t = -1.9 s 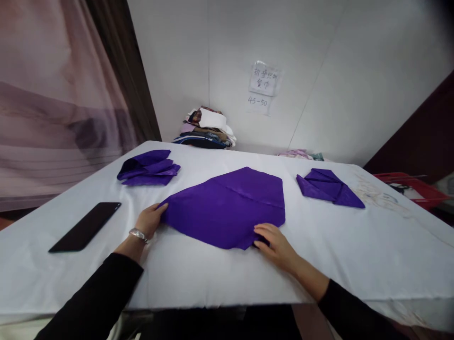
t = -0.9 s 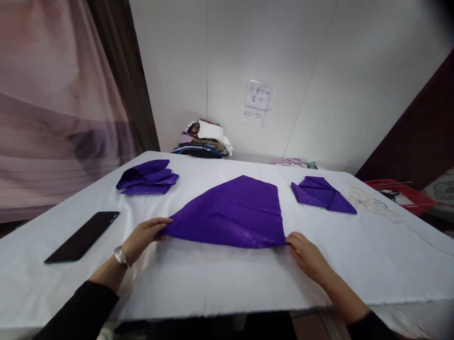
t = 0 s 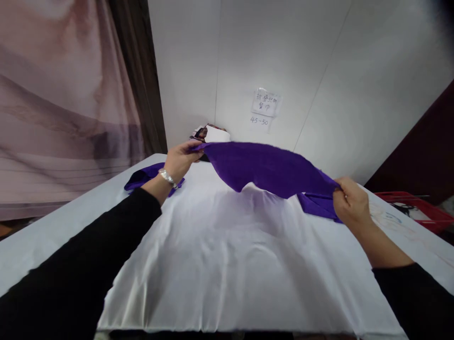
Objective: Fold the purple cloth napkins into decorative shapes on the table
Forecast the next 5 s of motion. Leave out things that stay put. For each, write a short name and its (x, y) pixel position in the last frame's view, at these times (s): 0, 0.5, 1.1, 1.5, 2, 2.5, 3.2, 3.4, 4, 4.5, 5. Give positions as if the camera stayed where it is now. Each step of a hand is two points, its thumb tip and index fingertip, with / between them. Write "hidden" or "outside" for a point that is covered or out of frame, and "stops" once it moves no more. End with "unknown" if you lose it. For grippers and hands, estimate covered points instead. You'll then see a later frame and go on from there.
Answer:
purple cloth napkin: (262, 169) (242, 217) (244, 234) (246, 221) (246, 217) (247, 218) (242, 217) (242, 218) (247, 215) stops
left hand: (205, 153)/(204, 144) (180, 233)/(178, 231) (172, 248)/(176, 237) (211, 196)/(209, 197) (212, 192)/(210, 197) (212, 192)/(209, 195) (209, 189)/(207, 186) (209, 191)/(207, 186) (230, 224)/(230, 213) (205, 232)/(201, 217) (265, 255)/(262, 233)
right hand: (338, 189)/(327, 186) (312, 260)/(304, 255) (329, 271)/(322, 266) (300, 215)/(298, 214) (290, 207)/(289, 207) (288, 204)/(291, 210) (291, 205)/(291, 208) (290, 205)/(291, 207) (246, 234)/(244, 221) (289, 251)/(288, 235) (290, 249)/(290, 234)

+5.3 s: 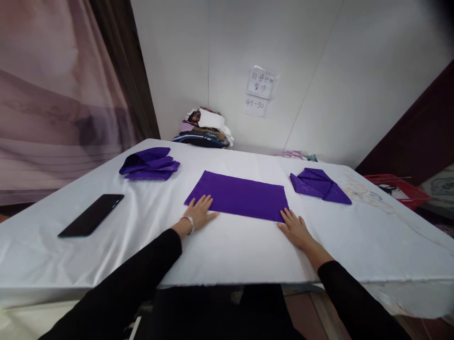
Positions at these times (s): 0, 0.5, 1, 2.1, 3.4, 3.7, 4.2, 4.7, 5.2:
left hand: (218, 213)/(215, 200) (207, 212)/(206, 199) (209, 212)/(205, 198) (189, 191)/(181, 185) (228, 182)/(221, 176) (257, 190)/(254, 182) (204, 171)/(198, 167) (219, 197)/(213, 188) (217, 195)/(214, 187)
right hand: (279, 224)/(280, 212) (202, 219)/(208, 202) (277, 224)/(280, 211) (280, 226)/(282, 215) (268, 189)/(274, 184) (269, 191)/(275, 186) (269, 191)/(274, 186) (263, 188)/(268, 184) (244, 201)/(250, 192)

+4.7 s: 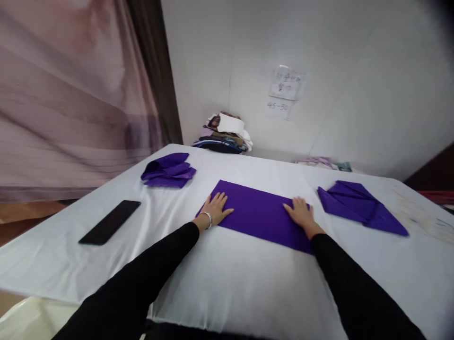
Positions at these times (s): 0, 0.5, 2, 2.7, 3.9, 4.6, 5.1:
purple cloth napkin: (257, 214) (257, 214) (257, 214) (257, 214) (257, 214) (260, 216) (232, 245)
left hand: (233, 210)/(227, 198) (231, 207)/(229, 197) (219, 201)/(211, 191) (237, 187)/(231, 179) (212, 205)/(210, 196) (215, 208)/(210, 207) (179, 251)/(174, 250)
right hand: (284, 204)/(290, 198) (261, 218)/(268, 207) (288, 223)/(293, 214) (259, 197)/(264, 189) (293, 229)/(298, 218) (298, 250)/(295, 235) (263, 270)/(257, 248)

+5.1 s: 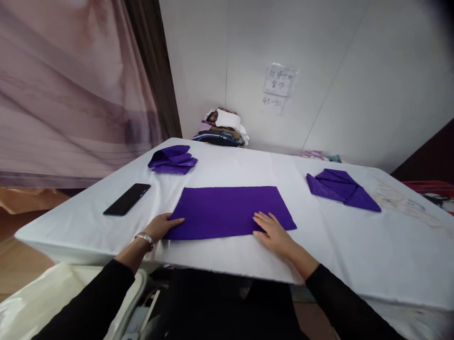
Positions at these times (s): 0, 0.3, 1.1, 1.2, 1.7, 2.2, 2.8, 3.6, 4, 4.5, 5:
purple cloth napkin: (230, 212) (230, 210) (257, 209) (257, 209) (259, 208) stops
left hand: (187, 219)/(182, 221) (193, 207)/(192, 208) (247, 197)/(245, 200) (239, 201)/(238, 202) (251, 217)/(251, 205) (252, 218)/(252, 206) (252, 216)/(252, 204) (253, 218)/(251, 205) (258, 203)/(254, 193) (252, 194)/(245, 185) (260, 243)/(258, 220)
right hand: (255, 233)/(251, 219) (242, 239)/(240, 222) (278, 204)/(272, 202) (274, 206)/(274, 202) (277, 203)/(281, 190) (275, 196)/(280, 189) (280, 195)/(285, 186) (263, 217)/(263, 204) unknown

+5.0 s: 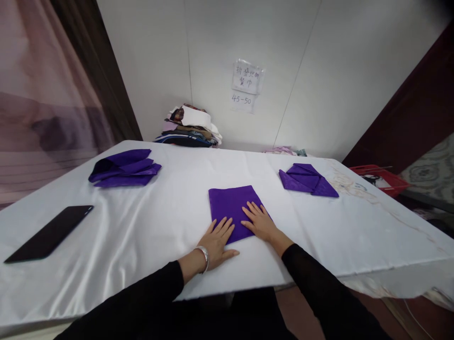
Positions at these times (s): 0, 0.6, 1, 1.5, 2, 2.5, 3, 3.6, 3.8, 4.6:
purple cloth napkin: (238, 212) (238, 212) (238, 212) (238, 212) (238, 212) (238, 212) (240, 214) (229, 210) stops
left hand: (239, 253)/(236, 227) (236, 262)/(236, 233) (239, 275)/(236, 239) (240, 278)/(237, 241) (238, 282)/(237, 241) (217, 223)/(215, 208) (217, 216)/(212, 202) (219, 200)/(218, 190) (217, 211)/(214, 200) (214, 212)/(205, 201)
right hand: (242, 222)/(242, 208) (240, 221)/(240, 206) (200, 228)/(197, 211) unknown

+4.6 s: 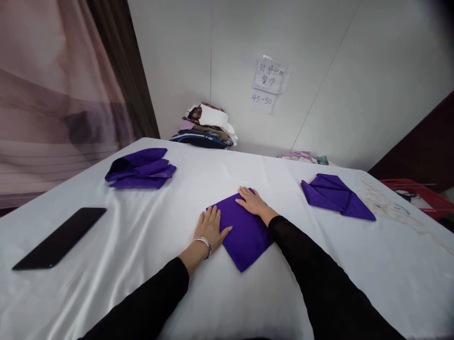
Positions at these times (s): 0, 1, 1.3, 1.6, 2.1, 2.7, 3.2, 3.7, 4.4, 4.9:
left hand: (230, 226)/(220, 211) (231, 224)/(220, 208) (233, 224)/(221, 208) (232, 239)/(233, 227) (236, 252)/(240, 251) (233, 250)/(238, 248) (234, 255)/(238, 248) (225, 245)/(235, 240) (226, 221)/(222, 207) (227, 227)/(229, 214)
right hand: (236, 200)/(237, 190) (258, 229)/(259, 212) (279, 220)/(281, 210) (284, 225)/(283, 215) (272, 249)/(268, 236) (250, 266)/(244, 258) (245, 248)/(237, 238) (230, 219)/(229, 205) (242, 197)/(244, 187) (257, 221)/(254, 209)

